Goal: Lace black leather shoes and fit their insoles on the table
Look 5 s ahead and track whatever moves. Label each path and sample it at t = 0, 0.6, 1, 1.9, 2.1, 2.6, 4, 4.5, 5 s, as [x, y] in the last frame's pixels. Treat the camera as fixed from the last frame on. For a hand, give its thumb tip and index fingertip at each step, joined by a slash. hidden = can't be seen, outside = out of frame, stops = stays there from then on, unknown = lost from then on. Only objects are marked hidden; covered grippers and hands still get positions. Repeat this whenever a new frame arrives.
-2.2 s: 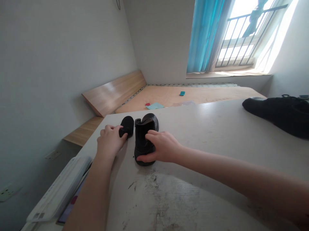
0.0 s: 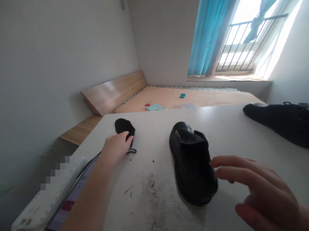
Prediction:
black leather shoe: [192, 164] [192, 164] [192, 164] [192, 164] [192, 164] [192, 164] [192, 164] [195, 168] [209, 180]
black insole: [125, 130] [128, 129] [127, 125] [216, 160] [210, 165] [220, 158] [261, 163] [260, 182] [259, 201]
left hand: [131, 137]/[130, 140] [135, 142]/[135, 143] [131, 133]/[132, 136] unknown

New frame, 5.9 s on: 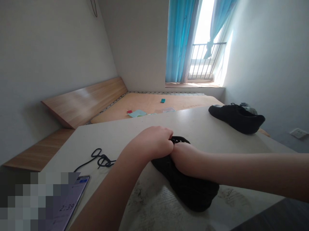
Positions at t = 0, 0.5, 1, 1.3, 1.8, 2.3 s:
black leather shoe: [182, 178] [183, 179] [180, 174] [181, 172] stops
black insole: [203, 184] [200, 176] [197, 167] [192, 162] stops

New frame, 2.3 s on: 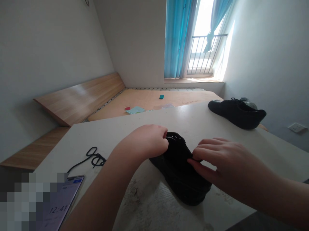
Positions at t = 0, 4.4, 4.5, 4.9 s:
black leather shoe: [180, 170] [187, 172] stops
black insole: [189, 161] [268, 173] [257, 174] [241, 163]
left hand: [162, 144]/[163, 146] [209, 167]/[208, 155] [217, 168]/[214, 157] [211, 172]/[213, 146]

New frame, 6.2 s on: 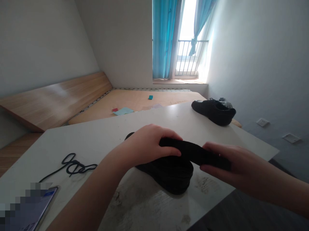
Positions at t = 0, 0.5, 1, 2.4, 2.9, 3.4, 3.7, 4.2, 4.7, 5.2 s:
black insole: [198, 154] [204, 159] [203, 165] hidden hidden hidden hidden hidden hidden hidden
left hand: [180, 154]/[183, 145] [175, 145]/[177, 146] [154, 140]/[151, 141] [150, 140]/[154, 139] unknown
right hand: [200, 165]/[205, 163] [195, 160]/[206, 167] [199, 168]/[213, 177] unknown

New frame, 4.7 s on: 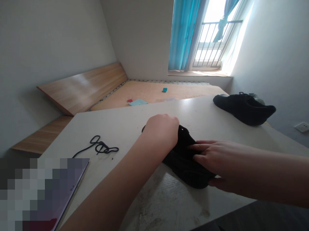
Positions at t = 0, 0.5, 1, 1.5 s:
left hand: [171, 130]/[171, 133] [171, 132]/[171, 133] [173, 133]/[173, 134] [176, 137]/[177, 135]
right hand: [213, 180]/[203, 172] [191, 175]/[196, 175] [191, 174]/[194, 174] [186, 172]/[189, 173]

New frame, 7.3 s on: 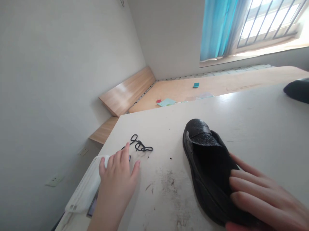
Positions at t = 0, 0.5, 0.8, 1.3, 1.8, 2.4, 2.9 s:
black shoelace: [140, 146] [171, 151] [228, 143] [193, 119] [211, 108] [204, 121] [203, 117]
left hand: [134, 160]/[129, 145] [169, 145]/[168, 157] [223, 140]/[226, 160] [158, 117]/[164, 128] [149, 125]/[149, 132] [139, 127]/[135, 123] [209, 153]/[206, 153]

